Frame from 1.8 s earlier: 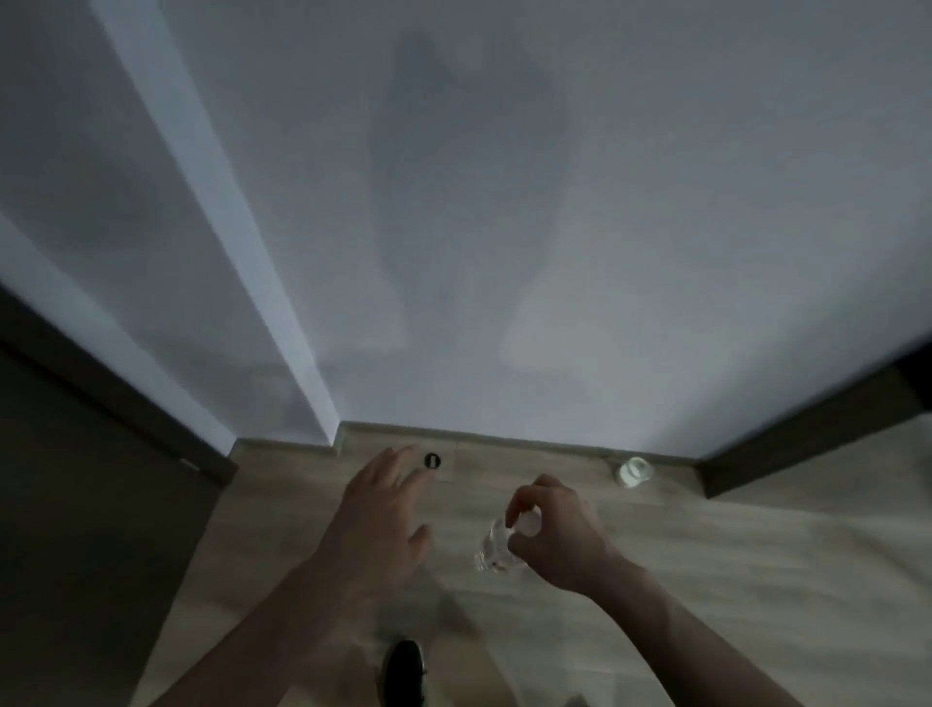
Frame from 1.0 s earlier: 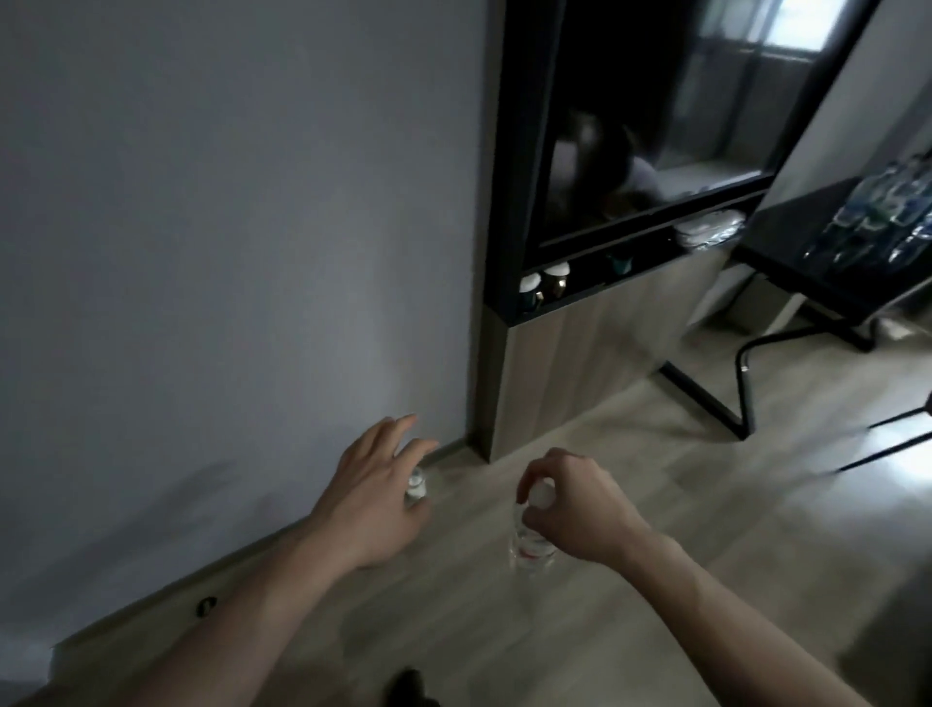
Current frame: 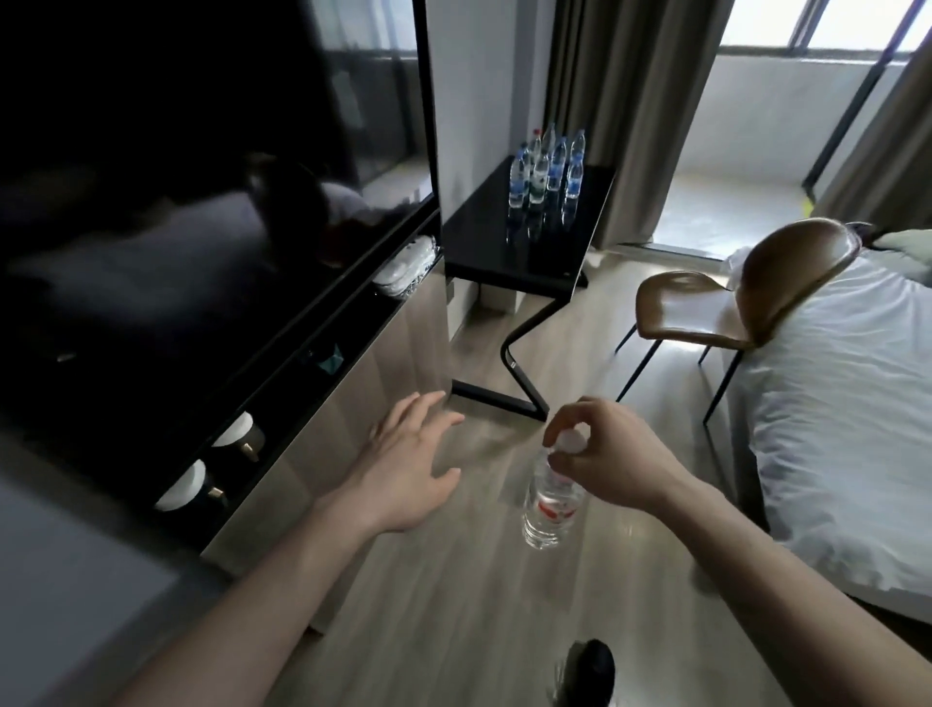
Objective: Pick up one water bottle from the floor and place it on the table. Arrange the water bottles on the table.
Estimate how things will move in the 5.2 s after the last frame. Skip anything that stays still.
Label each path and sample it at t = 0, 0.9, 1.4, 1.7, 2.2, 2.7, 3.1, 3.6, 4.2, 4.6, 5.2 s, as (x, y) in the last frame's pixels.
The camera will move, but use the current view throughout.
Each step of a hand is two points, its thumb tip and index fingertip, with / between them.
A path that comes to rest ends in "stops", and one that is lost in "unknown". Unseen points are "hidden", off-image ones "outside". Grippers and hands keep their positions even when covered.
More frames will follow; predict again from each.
white-capped water bottle: (553, 496) (644, 278) (652, 221) (662, 201) (644, 188) (597, 177) (583, 179) (569, 179) stops
left hand: (460, 462)/(463, 411) (566, 265)/(560, 242) (593, 206)/(590, 190) (611, 191)/(603, 176) (602, 181)/(590, 170) (573, 167)/(562, 158) (565, 164)/(553, 155) (563, 160)/(548, 155) (572, 157)/(557, 152) (578, 156)/(568, 150) (573, 158)/(575, 156)
right hand: (557, 461)/(548, 446) (651, 246)/(648, 240) (659, 193)/(657, 187) (669, 177)/(670, 170) (651, 161)/(646, 159) (604, 155)/(599, 153) (586, 155)/(581, 155) (572, 158)/(568, 159) (573, 156)/(562, 156) (586, 147)/(576, 145) (586, 150)/(575, 153)

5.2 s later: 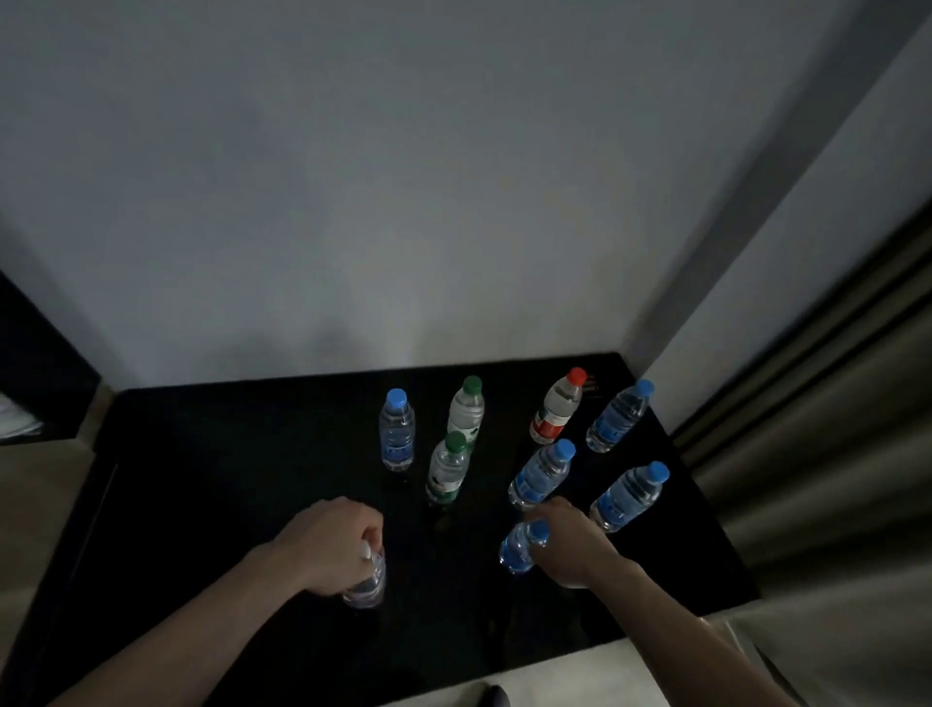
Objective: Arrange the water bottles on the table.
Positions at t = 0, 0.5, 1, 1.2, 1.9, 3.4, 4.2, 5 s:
white-capped water bottle: (364, 577) (375, 557) stops
blue-capped water bottle: (617, 417) (617, 417) (617, 417) (617, 417) (629, 413) (628, 383) (612, 330) (626, 325)
left hand: (368, 557)/(376, 556) (455, 501)/(454, 481) (567, 435)/(562, 414) (579, 422)/(575, 402) (581, 400)/(587, 358) (588, 369)/(569, 367) (583, 366)/(563, 361) (580, 369)/(566, 359)
right hand: (533, 547)/(522, 517) (554, 516)/(540, 495) (649, 444)/(640, 422) (658, 423)/(655, 393) (646, 392)/(638, 380) (641, 355)/(642, 353) (633, 309)/(623, 304) (636, 377)/(625, 345)

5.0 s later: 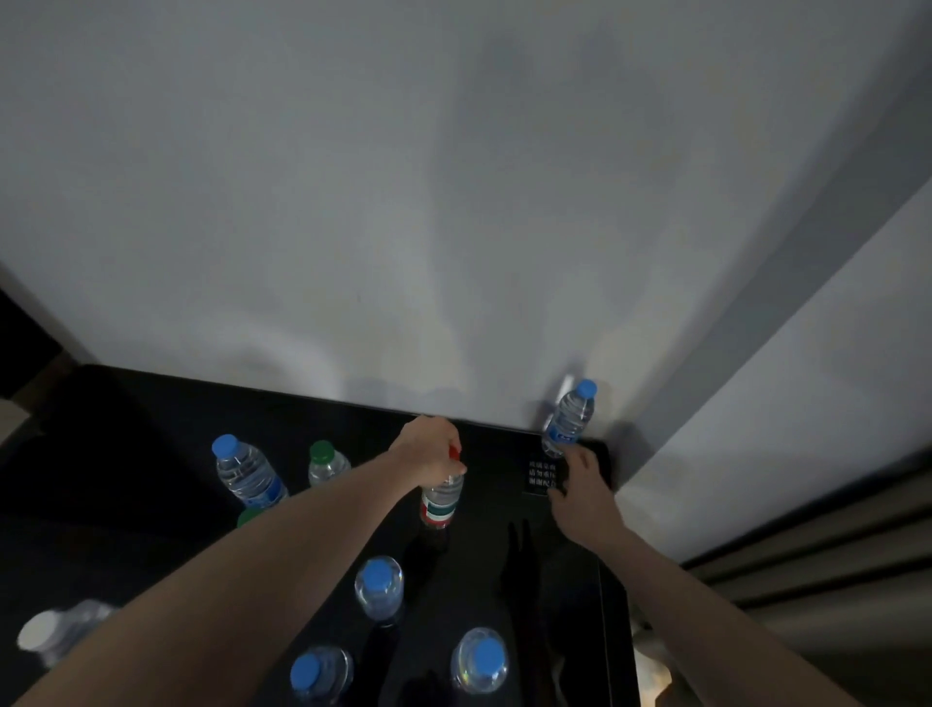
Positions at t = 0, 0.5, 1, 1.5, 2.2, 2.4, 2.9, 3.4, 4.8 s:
red-capped water bottle: (441, 494) (445, 495) (446, 493) (465, 464) (533, 425) (536, 424) (536, 418) (549, 404) (549, 404)
blue-capped water bottle: (479, 660) (479, 660) (479, 660) (479, 660) (479, 660) (479, 660) (479, 660) (479, 660) (471, 594)
left hand: (461, 467)/(456, 448) (463, 475)/(456, 452) (460, 473)/(453, 457) (477, 440)/(482, 420) (544, 378)/(548, 378) (552, 378)/(555, 379) (543, 392)/(555, 381) (406, 565)/(415, 533) (364, 560)/(385, 545)
right hand: (554, 494)/(555, 447) (518, 553)/(520, 508) (519, 559)/(521, 515) (561, 484)/(566, 440) (585, 415)/(587, 373) (588, 416)/(589, 372) (587, 422)/(587, 380) (480, 639)/(470, 590) (487, 619)/(465, 589)

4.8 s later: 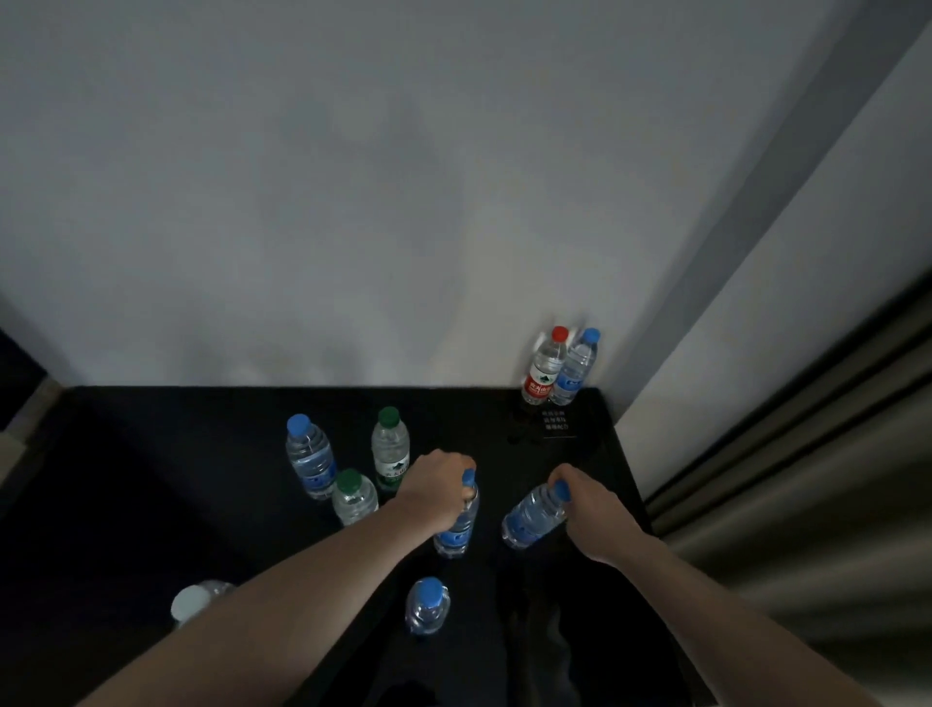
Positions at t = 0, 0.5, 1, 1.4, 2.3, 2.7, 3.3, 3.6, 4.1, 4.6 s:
blue-capped water bottle: (459, 519) (456, 519) (452, 516) (446, 486) (452, 402) (452, 386) (459, 378) (471, 373) (491, 367) (495, 369)
blue-capped water bottle: (534, 515) (525, 512) (526, 511) (521, 487) (515, 398) (512, 380) (513, 374) (516, 370) stops
left hand: (457, 493)/(471, 478) (454, 487)/(471, 468) (456, 477)/(462, 464) (438, 457)/(453, 449) (457, 365)/(460, 355) (452, 354)/(460, 344) (456, 347)/(469, 336) (467, 348)/(482, 332) (488, 337)/(502, 325) (497, 338)/(507, 320)
right hand: (570, 515)/(550, 494) (531, 509)/(527, 482) (532, 486)/(534, 477) (534, 456)/(537, 448) (528, 365)/(528, 358) (520, 347)/(520, 341) (529, 348)/(523, 336) (531, 344)/(526, 334) (531, 338)/(523, 327) (540, 326)/(529, 316)

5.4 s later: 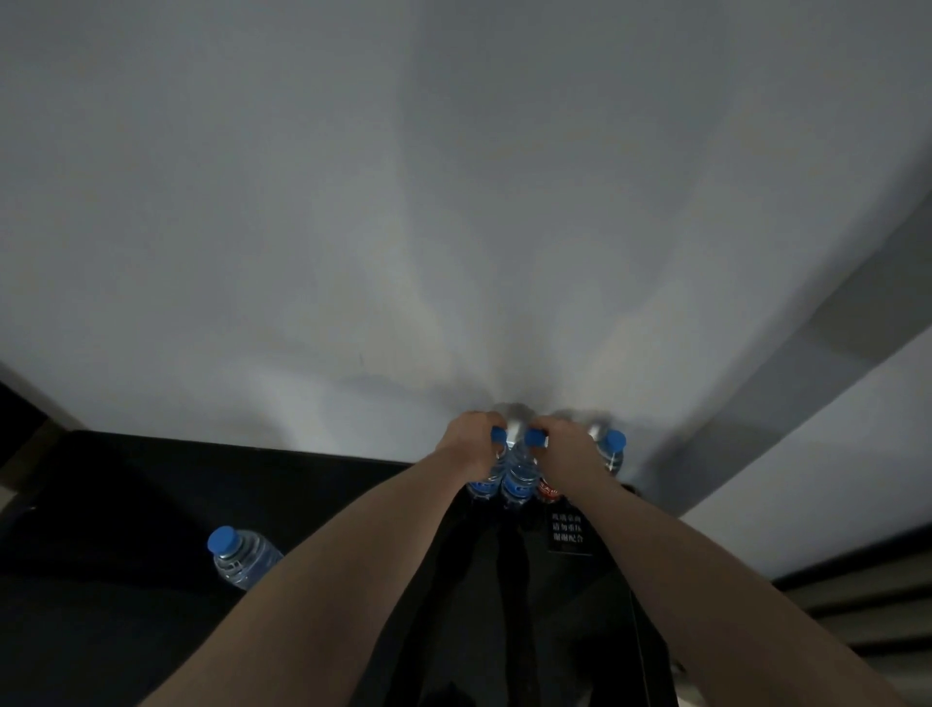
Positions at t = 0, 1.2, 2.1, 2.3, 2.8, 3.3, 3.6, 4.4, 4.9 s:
green-capped water bottle: (331, 580) (331, 580) (331, 580) (314, 582) (327, 597) (362, 656) (360, 662) (375, 610) (406, 515)
green-capped water bottle: (271, 654) (271, 654) (240, 681) (238, 683) (236, 679) (240, 674) (246, 667) (273, 642) (325, 542)
left hand: (488, 439)/(502, 422) outside/(213, 670) (250, 650)/(268, 610) (248, 650)/(266, 610) (253, 643)/(263, 610) (258, 633)/(274, 591) (271, 623)/(272, 603) (311, 583)/(299, 568) (346, 491)/(327, 486)
right hand: (542, 447)/(530, 430) outside/(356, 685) (306, 613)/(330, 538) (302, 571)/(305, 508) (324, 600)/(328, 572) (359, 630)/(368, 603) (358, 645)/(364, 609) (388, 579)/(383, 561) (412, 486)/(411, 468)

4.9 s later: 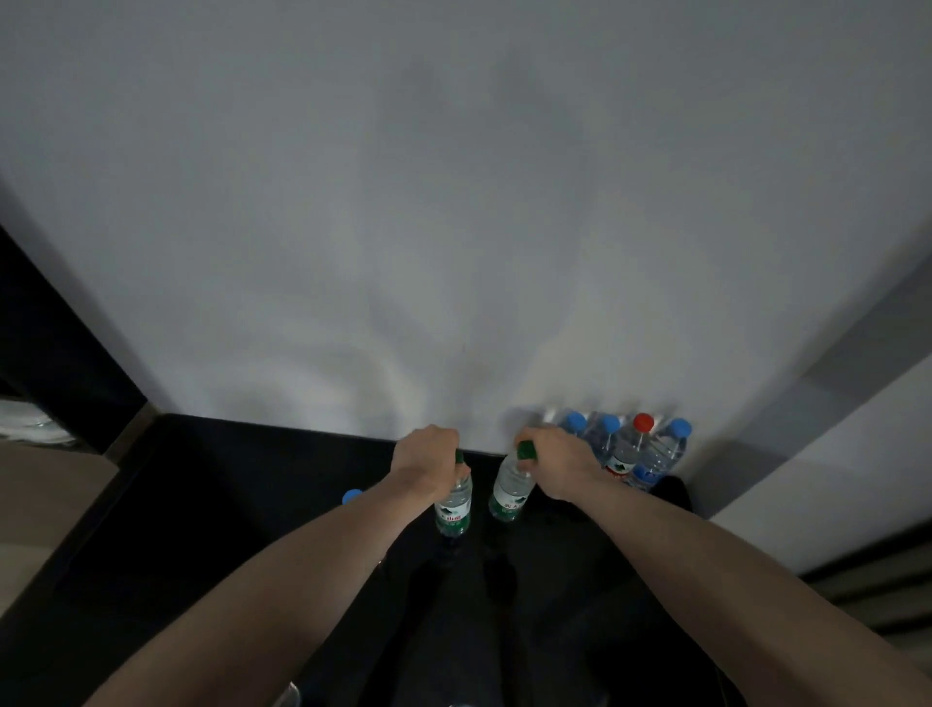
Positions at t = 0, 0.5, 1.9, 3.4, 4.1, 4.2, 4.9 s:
green-capped water bottle: (513, 484) (527, 453) (525, 442) stops
green-capped water bottle: (453, 501) (477, 458) (497, 440) (488, 441) stops
blue-capped water bottle: (354, 499) (354, 499) (354, 499) (354, 499) (354, 499) (354, 499) (343, 545)
left hand: (467, 459)/(449, 454) (491, 420)/(476, 413) (509, 405)/(498, 396) (310, 623)/(319, 584) (250, 651)/(276, 603) (287, 593)/(310, 533) (310, 550)/(323, 528)
right hand: (521, 457)/(517, 442) (537, 425)/(536, 416) (539, 413)/(535, 411) (456, 662)/(458, 605) outside outside outside

